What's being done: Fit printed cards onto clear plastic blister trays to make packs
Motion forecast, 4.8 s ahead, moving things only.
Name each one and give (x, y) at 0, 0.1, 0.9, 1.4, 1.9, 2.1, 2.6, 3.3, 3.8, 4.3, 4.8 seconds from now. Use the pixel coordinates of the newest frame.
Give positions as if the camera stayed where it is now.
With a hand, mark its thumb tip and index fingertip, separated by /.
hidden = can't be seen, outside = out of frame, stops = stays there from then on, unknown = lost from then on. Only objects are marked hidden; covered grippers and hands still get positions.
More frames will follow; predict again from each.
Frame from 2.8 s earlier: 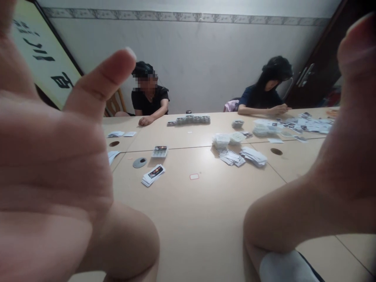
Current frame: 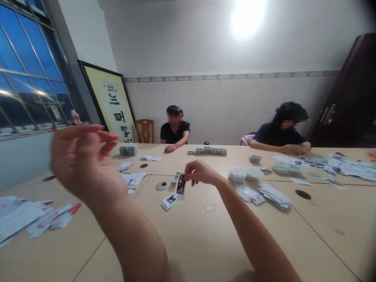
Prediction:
dark printed sticker card: (181, 184) (187, 182) (206, 181) (209, 180) (210, 177) (210, 175) (212, 170) (216, 167) (217, 165) (219, 164) (224, 162)
white backing paper: (180, 186) (187, 185) (208, 183) (207, 177) (206, 173) (204, 172) (200, 167) (196, 162) (195, 160) (195, 156) (183, 154)
right hand: (184, 179)/(187, 179) (190, 175)/(194, 174) (208, 171)/(209, 174) (211, 170)/(214, 174) (217, 169)/(219, 173) (218, 169)/(219, 173) (223, 167)/(224, 170) (230, 169)/(228, 173) (229, 166)/(227, 171) (227, 163)/(222, 165) (228, 163)/(228, 157)

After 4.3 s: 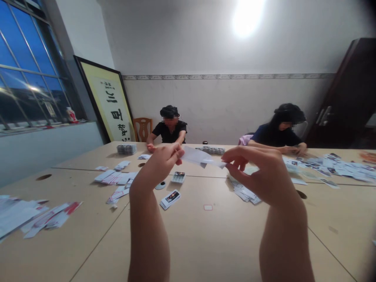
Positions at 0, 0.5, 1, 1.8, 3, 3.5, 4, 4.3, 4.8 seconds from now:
dark printed sticker card: (219, 164) (223, 162) (213, 127) (281, 143) (222, 144) (221, 147) (224, 156) (222, 153) (220, 154)
white backing paper: (194, 155) (182, 153) (209, 174) (280, 175) hidden hidden hidden hidden hidden
left hand: (185, 150)/(182, 160) (174, 147)/(171, 157) (202, 160)/(193, 170) (186, 137)/(186, 138) (226, 145)/(218, 145) (212, 153)/(220, 139) (215, 156)/(227, 144) (208, 156)/(223, 140) (212, 157)/(226, 138)
right hand: (228, 163)/(223, 164) (229, 162)/(229, 156) (210, 165)/(211, 129) (273, 169)/(276, 141) (219, 146)/(226, 129) (220, 147)/(225, 145) (223, 156)/(223, 147) (227, 148)/(229, 147) (217, 154)/(218, 146)

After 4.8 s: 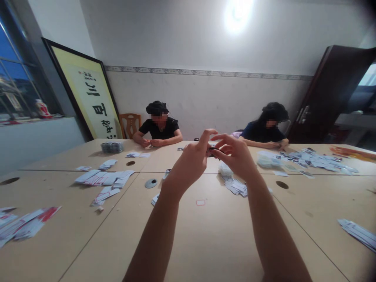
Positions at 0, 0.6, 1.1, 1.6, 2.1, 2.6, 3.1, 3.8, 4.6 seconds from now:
dark printed sticker card: (212, 150) (207, 151) (226, 136) hidden hidden hidden (221, 123) (244, 107) (229, 117)
clear plastic blister tray: (227, 167) (227, 167) (227, 167) (227, 167) (226, 168) (226, 167) hidden (218, 137) (225, 161)
left hand: (204, 153)/(218, 134) (200, 151)/(204, 130) (200, 138)/(191, 124) (169, 129)/(158, 118) (147, 131)/(134, 121) (150, 130)/(137, 122) (168, 136)/(158, 127) (206, 143)/(199, 137) (208, 147)/(208, 154)
right hand: (210, 151)/(210, 143) (212, 150)/(210, 151) (230, 137)/(226, 135) (220, 159)/(223, 148) (220, 162)/(222, 157) (220, 160)/(222, 154) (217, 147)/(223, 121) (228, 140)/(248, 107) (221, 148)/(230, 117)

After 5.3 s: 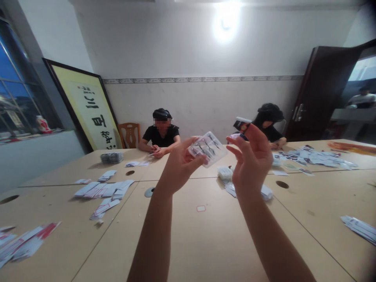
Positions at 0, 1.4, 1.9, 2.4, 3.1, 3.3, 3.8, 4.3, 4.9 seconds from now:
dark printed sticker card: (242, 125) (222, 149) (222, 148) (227, 148) (219, 152) (220, 153) (224, 156) (246, 151) (249, 151)
clear plastic blister tray: (207, 149) (206, 154) (207, 153) (207, 152) (211, 157) (212, 160) (214, 162) (218, 160) (221, 162)
left hand: (211, 157)/(209, 143) (215, 152)/(210, 143) (214, 153)/(208, 143) (215, 153)/(209, 143) (220, 165)/(211, 146) (213, 153)/(212, 147) (213, 153)/(214, 147) (208, 150)/(211, 146) (207, 149)/(206, 151)
right hand: (237, 137)/(249, 126) (215, 147)/(221, 147) (216, 147)/(220, 147) (222, 143)/(225, 144) (213, 151)/(218, 151) (214, 152)/(218, 153) (217, 155)/(221, 154) (237, 147)/(243, 148) (239, 146)/(248, 147)

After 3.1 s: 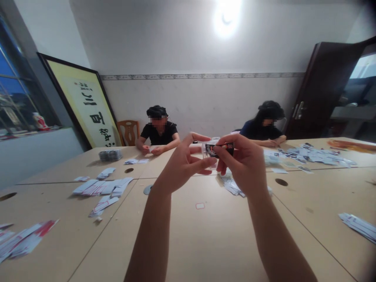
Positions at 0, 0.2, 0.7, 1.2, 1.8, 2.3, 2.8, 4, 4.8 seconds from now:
dark printed sticker card: (219, 149) (220, 150) (224, 153) (247, 148) (250, 148) (253, 147) (254, 147) (258, 148) (262, 150)
clear plastic blister tray: (211, 154) (211, 157) (213, 159) (217, 157) (220, 159) (223, 159) (223, 158) (227, 159) (229, 158)
left hand: (220, 162)/(210, 143) (213, 150)/(212, 144) (212, 150)/(214, 144) (207, 147)/(210, 143) (207, 146)/(205, 148) (211, 148)/(206, 153) (208, 147)/(209, 149) (214, 149)/(212, 150) (215, 149)/(215, 150)
right hand: (213, 148)/(218, 148) (214, 149)/(218, 150) (217, 152)/(221, 152) (238, 144)/(244, 145) (240, 143)/(249, 144) (243, 141)/(252, 144) (243, 140)/(252, 144) (247, 140)/(257, 145) (251, 141)/(260, 145)

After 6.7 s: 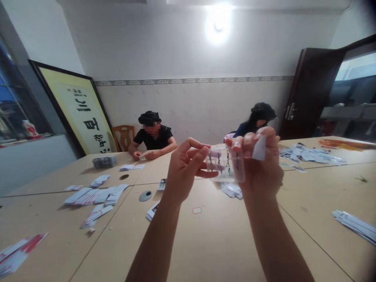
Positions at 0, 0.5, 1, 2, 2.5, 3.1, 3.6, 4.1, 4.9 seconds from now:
dark printed sticker card: (260, 147) (257, 143) (258, 146) (258, 152) (258, 154) (255, 156) (249, 158) (250, 159) (247, 161)
clear plastic blister tray: (226, 163) (236, 180) (238, 182) (239, 185) (238, 186) (234, 189) stops
left hand: (212, 148)/(204, 153) (229, 155)/(220, 159) (233, 157)/(223, 158) (236, 162)/(223, 160) (235, 162)/(224, 160) (237, 167)/(223, 163) (232, 163)/(222, 162) (230, 162)/(223, 163) (229, 160)/(223, 162)
right hand: (258, 146)/(258, 143) (253, 138)/(258, 139) (251, 143)/(259, 143) (254, 144)/(261, 145) (252, 146)/(260, 147) (246, 149)/(256, 150) (239, 150)/(249, 151) (241, 151)/(251, 153) (235, 154)/(247, 157)

